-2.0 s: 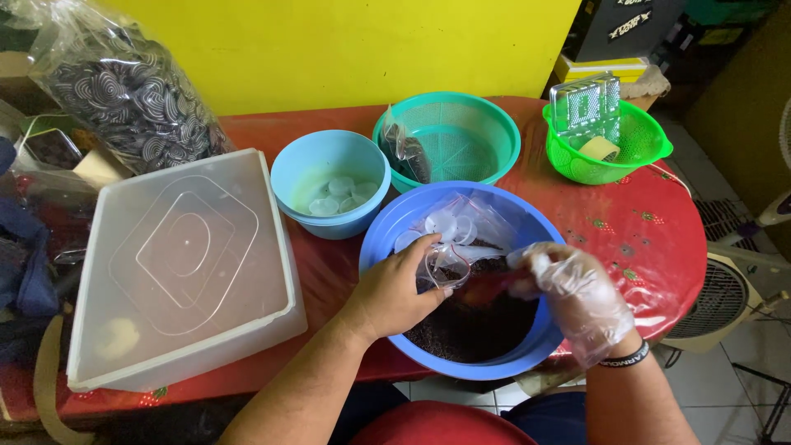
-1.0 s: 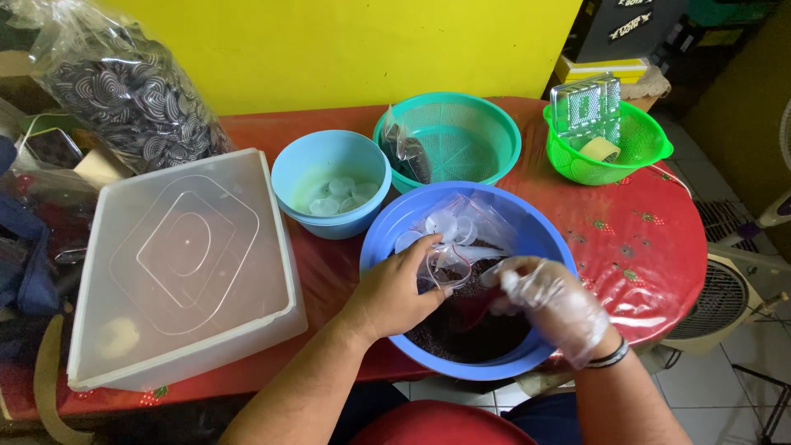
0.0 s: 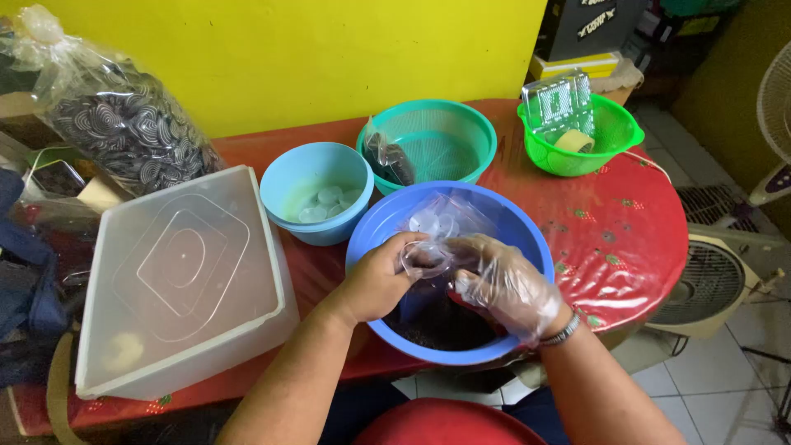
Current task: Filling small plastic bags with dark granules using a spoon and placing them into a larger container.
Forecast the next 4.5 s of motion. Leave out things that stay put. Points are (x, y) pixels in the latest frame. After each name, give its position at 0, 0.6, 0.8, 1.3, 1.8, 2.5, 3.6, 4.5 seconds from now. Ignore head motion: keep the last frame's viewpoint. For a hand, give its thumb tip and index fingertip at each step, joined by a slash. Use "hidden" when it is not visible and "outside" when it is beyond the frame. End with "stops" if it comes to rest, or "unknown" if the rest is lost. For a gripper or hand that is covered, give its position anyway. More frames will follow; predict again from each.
small clear bag of dark granules: (424, 265) (439, 270) (442, 272) (437, 272) (450, 262) (453, 260) (444, 279) (422, 270)
left hand: (422, 273)/(429, 235) (439, 286)/(432, 251) (427, 266)/(432, 252) (428, 273)/(429, 246) (427, 244)/(420, 227) (460, 277)/(450, 251) (451, 294)/(446, 232) (436, 291)/(425, 259)
right hand: (449, 272)/(441, 243) (453, 270)/(456, 264) (458, 265)/(460, 257) (451, 271)/(452, 259) (438, 291)/(446, 266) (456, 262)/(454, 246) (451, 288)/(437, 279) (459, 315)/(462, 302)

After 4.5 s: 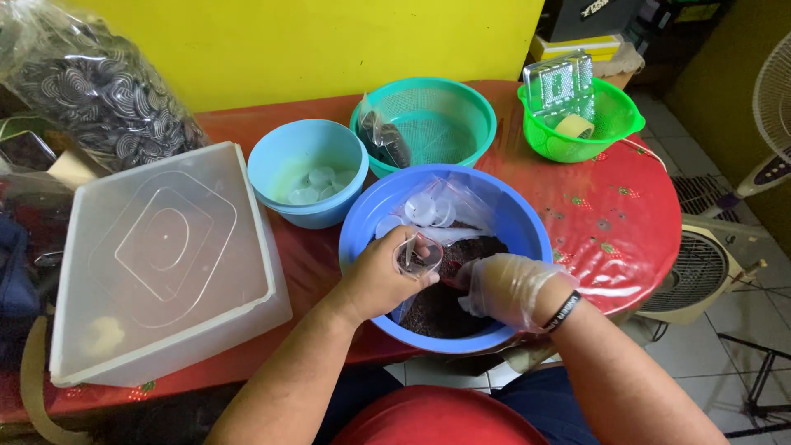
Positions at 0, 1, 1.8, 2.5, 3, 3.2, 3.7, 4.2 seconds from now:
dark red plastic spoon: (461, 276) (467, 217) (472, 234) (471, 230) (471, 228) (453, 227) (462, 282) (462, 282)
left hand: (432, 278)/(422, 245) (433, 281)/(421, 246) (430, 285)/(421, 243) (434, 283)/(423, 243) (433, 280)/(420, 235) (435, 279)/(424, 241) (426, 283)/(428, 224) (421, 260)/(419, 254)
right hand: (455, 303)/(458, 290) (499, 263)/(488, 242) (505, 236)/(486, 232) (463, 300)/(466, 300) (503, 248)/(490, 241) (498, 264)/(478, 244) (451, 272)/(440, 233) (445, 262)/(445, 253)

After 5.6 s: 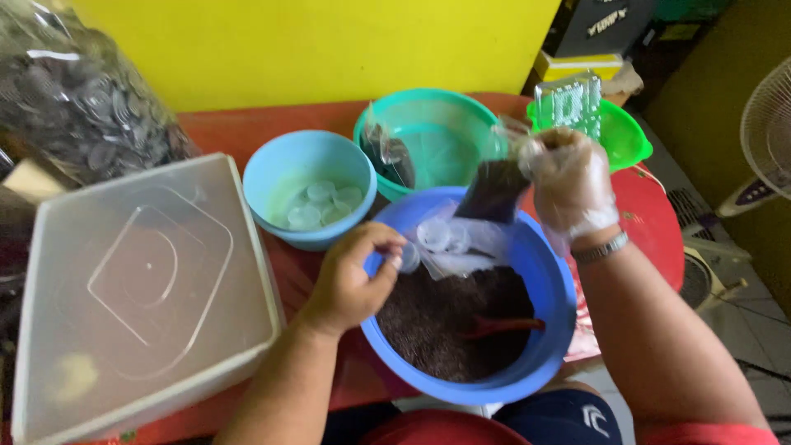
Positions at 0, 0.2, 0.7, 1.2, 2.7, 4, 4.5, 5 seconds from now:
small clear bag of dark granules: (497, 183) (453, 136) (427, 178) (422, 181) (439, 182) stops
small clear cup with hinged lid: (405, 257) (404, 257) (397, 251) (399, 251) (406, 251) (430, 254) (433, 256) (439, 262)
left hand: (399, 256)/(404, 243) (405, 262)/(411, 251) (404, 265)/(409, 249) (403, 267)/(407, 248) (401, 265)/(405, 251) (460, 279)/(452, 248) (457, 282)/(455, 250) (464, 292)/(454, 263)
right hand: (526, 150)/(523, 151) (484, 115)/(480, 115) (427, 174)/(427, 162) (433, 170)/(440, 167) (452, 249)/(459, 244) (456, 292)/(451, 286) (460, 300)/(459, 289) (456, 305)/(460, 261)

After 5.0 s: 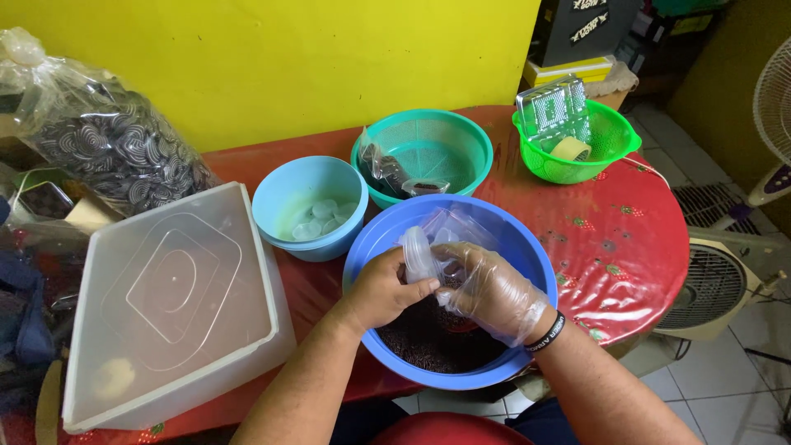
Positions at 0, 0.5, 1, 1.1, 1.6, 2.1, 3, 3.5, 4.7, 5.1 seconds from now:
small clear cup with hinged lid: (419, 257) (419, 261) (417, 262) (416, 259) (403, 245) (429, 258) (428, 273) (462, 284) (415, 259) (402, 257)
small clear cup with hinged lid: hidden hidden hidden hidden (442, 233) (417, 224) stops
left hand: (440, 282)/(433, 257) (432, 280)/(437, 251) (428, 277)/(433, 244) (433, 278)/(437, 245) (422, 263)/(418, 237) (409, 240)/(378, 200) (442, 290)/(446, 252) (445, 293)/(429, 236) (414, 274)/(421, 237) (399, 242)/(401, 246)
right hand: (431, 293)/(434, 254) (442, 274)/(444, 250) (443, 288)/(445, 253) (442, 290)/(443, 252) (460, 251)/(473, 216) (449, 264)/(458, 235) (447, 272)/(450, 261) (492, 246)/(489, 219) (442, 288)/(441, 280) (442, 292)/(436, 278)

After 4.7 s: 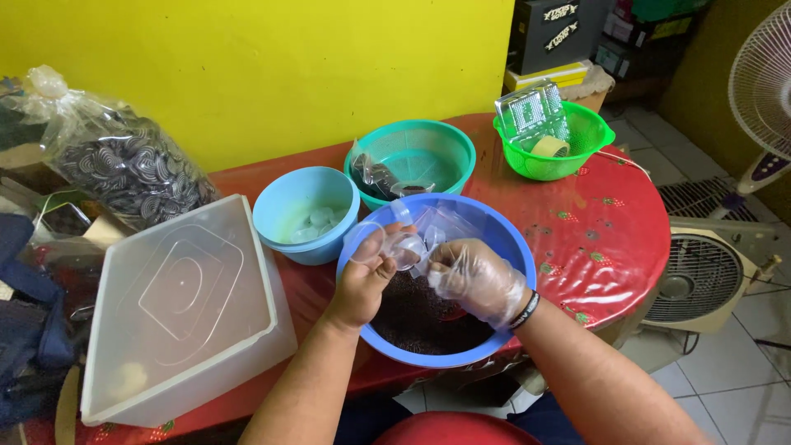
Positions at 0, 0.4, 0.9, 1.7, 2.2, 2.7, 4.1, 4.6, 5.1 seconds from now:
small clear cup with hinged lid: (399, 250) (389, 249) (386, 245) (425, 309) (423, 297) (419, 296) (397, 269) (377, 242) (390, 229)
left hand: (397, 261)/(403, 228) (385, 236)/(390, 242) (394, 244)/(398, 236) (426, 289)/(445, 305) (419, 279)/(444, 285) (415, 277)/(438, 284) (375, 266)/(405, 244) (376, 248)/(386, 229) (393, 249)/(403, 238)
right hand: (426, 276)/(427, 269) (425, 278)/(420, 265) (431, 271)/(424, 249) (427, 265)/(427, 251) (434, 254)/(432, 251) (436, 259)/(434, 257) (424, 289)/(427, 276) (441, 293)/(444, 286) (444, 299)/(459, 303)

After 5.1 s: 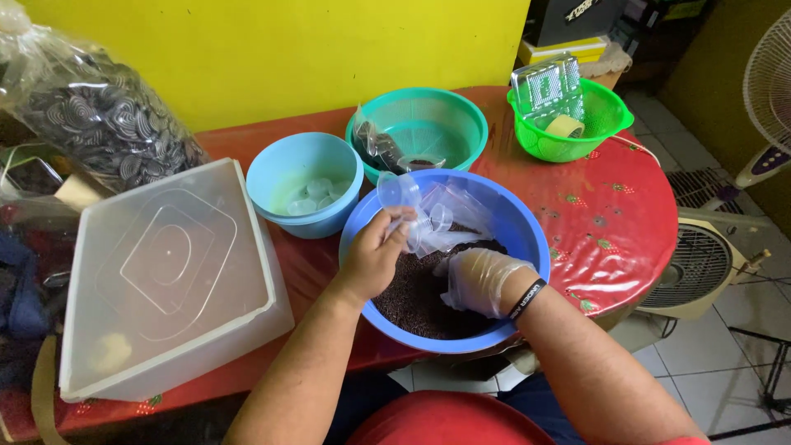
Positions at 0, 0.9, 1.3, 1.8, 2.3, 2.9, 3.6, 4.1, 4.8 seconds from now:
dark red plastic spoon: hidden hidden (428, 247) (422, 228) (428, 231) (433, 227) (437, 262) (440, 286) (433, 231)
small clear cup with hinged lid: (400, 205) (396, 213) (388, 214) (413, 235) (408, 226) (400, 222) (397, 224) (407, 231) (422, 250)
left hand: (403, 228)/(413, 216) (404, 228)/(409, 212) (396, 226)/(404, 210) (412, 234)/(420, 225) (412, 234)/(416, 211) (411, 236)/(403, 205) (395, 224)/(391, 203) (397, 226)/(402, 207) (417, 246)/(428, 223)
right hand: (452, 282)/(467, 287) (434, 295)/(428, 284) (441, 252)/(432, 234) (447, 251)/(425, 213) (444, 251)/(428, 213) (455, 245)/(440, 217) (428, 306)/(437, 305) (458, 285)/(442, 276) (453, 249)/(433, 210)

